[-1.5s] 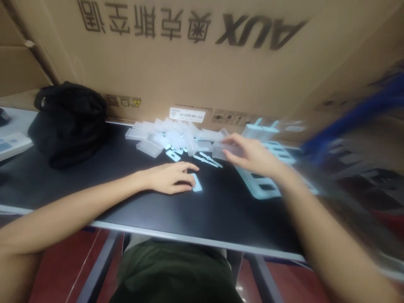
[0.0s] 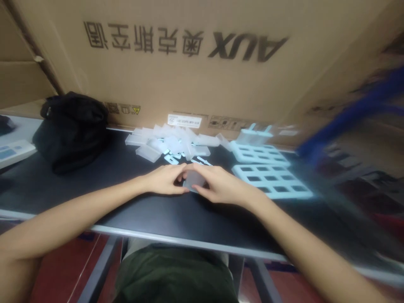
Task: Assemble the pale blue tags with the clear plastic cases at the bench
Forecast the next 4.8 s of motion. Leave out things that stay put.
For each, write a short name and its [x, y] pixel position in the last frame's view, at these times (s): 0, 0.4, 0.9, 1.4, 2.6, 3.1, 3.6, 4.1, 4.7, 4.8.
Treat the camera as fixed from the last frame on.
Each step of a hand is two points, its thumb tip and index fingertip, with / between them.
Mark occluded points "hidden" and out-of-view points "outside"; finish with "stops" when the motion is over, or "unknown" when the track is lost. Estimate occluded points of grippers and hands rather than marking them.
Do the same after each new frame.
pale blue slotted cap: [190, 189] [183, 171] [187, 166] [191, 168] [232, 140] [286, 135] [282, 132] [278, 136] stops
clear plastic case: [194, 179] [201, 169] [184, 176] [188, 177] [220, 153] [277, 145] stops
pale blue stick tag: [203, 160] [204, 161] [205, 162] [221, 145] [236, 131] [290, 128] [289, 127] [287, 132] stops
left hand: [189, 192]/[187, 178] [186, 168]/[178, 159] [190, 179]/[188, 165] [192, 187]/[192, 168] [194, 191]/[193, 180] [190, 188]/[189, 187] [188, 188]/[188, 188] [188, 187]/[188, 187] [188, 184]/[189, 181] [188, 184]/[189, 180]
right hand: [195, 186]/[182, 175] [215, 153]/[208, 153] [213, 166]/[208, 162] [210, 155]/[214, 147] [222, 145]/[225, 138] [274, 138]/[291, 135] [266, 139]/[288, 129] [263, 144]/[288, 136] [243, 144]/[247, 136] [228, 149]/[229, 136]

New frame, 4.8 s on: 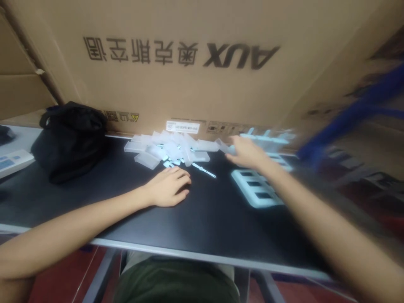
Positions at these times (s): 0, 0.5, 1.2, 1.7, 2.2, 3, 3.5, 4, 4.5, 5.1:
clear plastic case: [201, 157] [201, 157] [209, 159] [216, 163] [217, 168] [229, 181] [210, 185] [207, 187] [200, 185] [200, 168]
pale blue slotted cap: hidden hidden hidden hidden hidden [218, 186] [200, 197] [201, 198] [196, 197] [181, 167]
left hand: [188, 191]/[189, 187] [187, 191]/[188, 186] [187, 191]/[188, 187] [187, 191]/[191, 186] [188, 192]/[192, 186] [202, 205]/[211, 202] [202, 205]/[199, 186] [198, 202]/[199, 187] [197, 199]/[196, 185] [189, 173]/[185, 159]
right hand: [227, 154]/[228, 141] [213, 149]/[206, 139] [210, 167]/[205, 155] [213, 167]/[215, 163] [214, 172]/[215, 168] [227, 190]/[223, 183] [208, 195]/[205, 187] [206, 195]/[196, 178] [200, 193]/[193, 178] [208, 171]/[202, 162]

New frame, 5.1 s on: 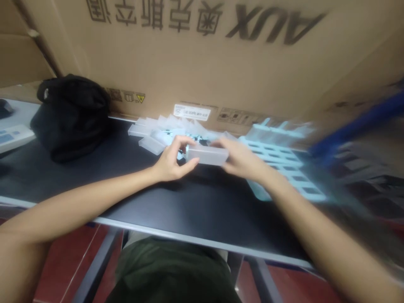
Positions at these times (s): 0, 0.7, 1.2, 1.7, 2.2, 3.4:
clear plastic case: [208, 156] [204, 167] [205, 169] [204, 168] [205, 166] hidden
pale blue slotted cap: [187, 153] [207, 161] [209, 161] [209, 159] [206, 157] [320, 136]
pale blue stick tag: hidden hidden [208, 128] [240, 143] [225, 150] [329, 129]
left hand: [196, 160]/[193, 144] [202, 170]/[203, 161] [202, 173]/[203, 159] [204, 174]/[200, 158] [205, 176]/[197, 166] [199, 174]/[191, 172]
right hand: [215, 159]/[209, 150] [193, 137]/[180, 126] [206, 128]/[208, 130] [231, 145]/[229, 143] [216, 154]/[213, 151] [287, 139]/[308, 140]

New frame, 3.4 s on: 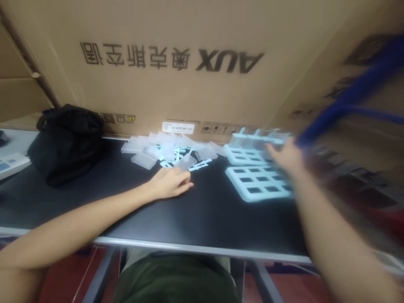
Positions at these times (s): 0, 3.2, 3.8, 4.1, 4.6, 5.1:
pale blue slotted cap: [287, 141] hidden [276, 142] stops
pale blue stick tag: [290, 136] hidden [280, 136] stops
left hand: [190, 184]/[183, 183] [188, 184]/[189, 184] [189, 183]/[195, 175] [190, 184]/[194, 177] [188, 184]/[193, 179] [190, 185]/[193, 183]
right hand: [264, 146]/[281, 145] [264, 144]/[264, 142] [209, 160]/[200, 150] [204, 162]/[198, 157] [200, 161]/[194, 159] [190, 147]/[187, 152]

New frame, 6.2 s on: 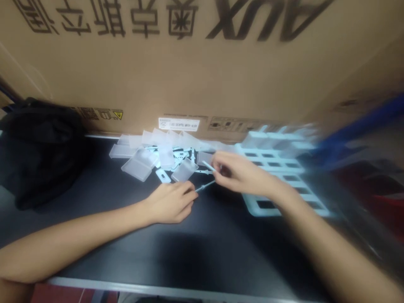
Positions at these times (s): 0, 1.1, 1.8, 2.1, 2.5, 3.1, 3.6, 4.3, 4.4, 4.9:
pale blue slotted cap: [209, 166] [208, 176] [197, 205] [198, 210] [201, 214] [199, 213] [194, 214] [196, 200] [196, 196] [205, 191]
clear plastic case: [184, 171] [197, 192] [186, 199] [187, 208] [190, 213] [189, 214] [185, 208] [186, 201] [186, 197] [194, 197]
pale blue stick tag: [205, 186] [205, 186] [205, 186] [201, 183] [202, 185] [212, 187] [195, 195] [220, 190] [215, 188] [210, 184]
left hand: [191, 202]/[195, 197] [195, 202]/[201, 178] [200, 219]/[204, 184] [203, 228]/[204, 196] [206, 235]/[207, 200] [203, 237]/[200, 205] [196, 238]/[191, 213] [203, 215]/[199, 184] [204, 216]/[198, 178] [198, 205]/[201, 189]
right hand: [216, 172]/[220, 174] [214, 180]/[217, 186] [197, 195]/[208, 218] [206, 196]/[208, 201] [216, 189]/[210, 189] [216, 190]/[216, 193] [208, 199]/[207, 202] [207, 190]/[214, 189] [202, 191]/[206, 188] [207, 188]/[231, 193]

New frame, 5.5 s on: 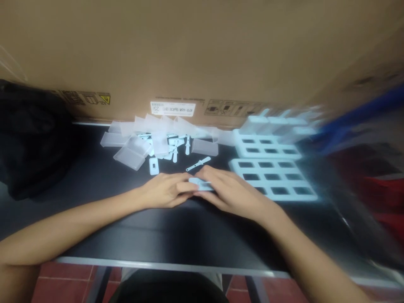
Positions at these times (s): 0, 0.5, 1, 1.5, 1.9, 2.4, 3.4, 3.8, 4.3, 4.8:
pale blue slotted cap: [201, 184] [309, 125] [299, 122] [303, 124] [303, 124] [292, 127] [284, 131] [312, 121] stops
clear plastic case: [193, 189] [296, 136] [284, 132] [290, 137] [289, 137] [280, 138] [274, 141] [301, 131] stops
pale blue stick tag: [197, 181] [312, 110] [307, 108] [309, 109] [310, 112] [303, 115] [296, 120] hidden hidden hidden
clear plastic case: [205, 148] [205, 148] [205, 148] [205, 148] [205, 148] [205, 148] [205, 148] [203, 145] [206, 156] [210, 158]
left hand: [190, 195]/[196, 189] [187, 191]/[195, 189] [186, 188]/[190, 188] [186, 188]/[189, 188] [186, 189]/[189, 188] [186, 188]/[189, 188] [186, 186]/[190, 184] [186, 186]/[188, 183] [172, 161]/[174, 151] [163, 150]/[166, 149]
right hand: [198, 191]/[197, 183] [296, 131]/[292, 123] [288, 128]/[289, 129] [294, 132]/[284, 127] [288, 129]/[304, 112] [289, 132]/[281, 127] [273, 134]/[281, 121] [210, 156]/[203, 147] [210, 162]/[206, 153] [210, 165]/[208, 151]

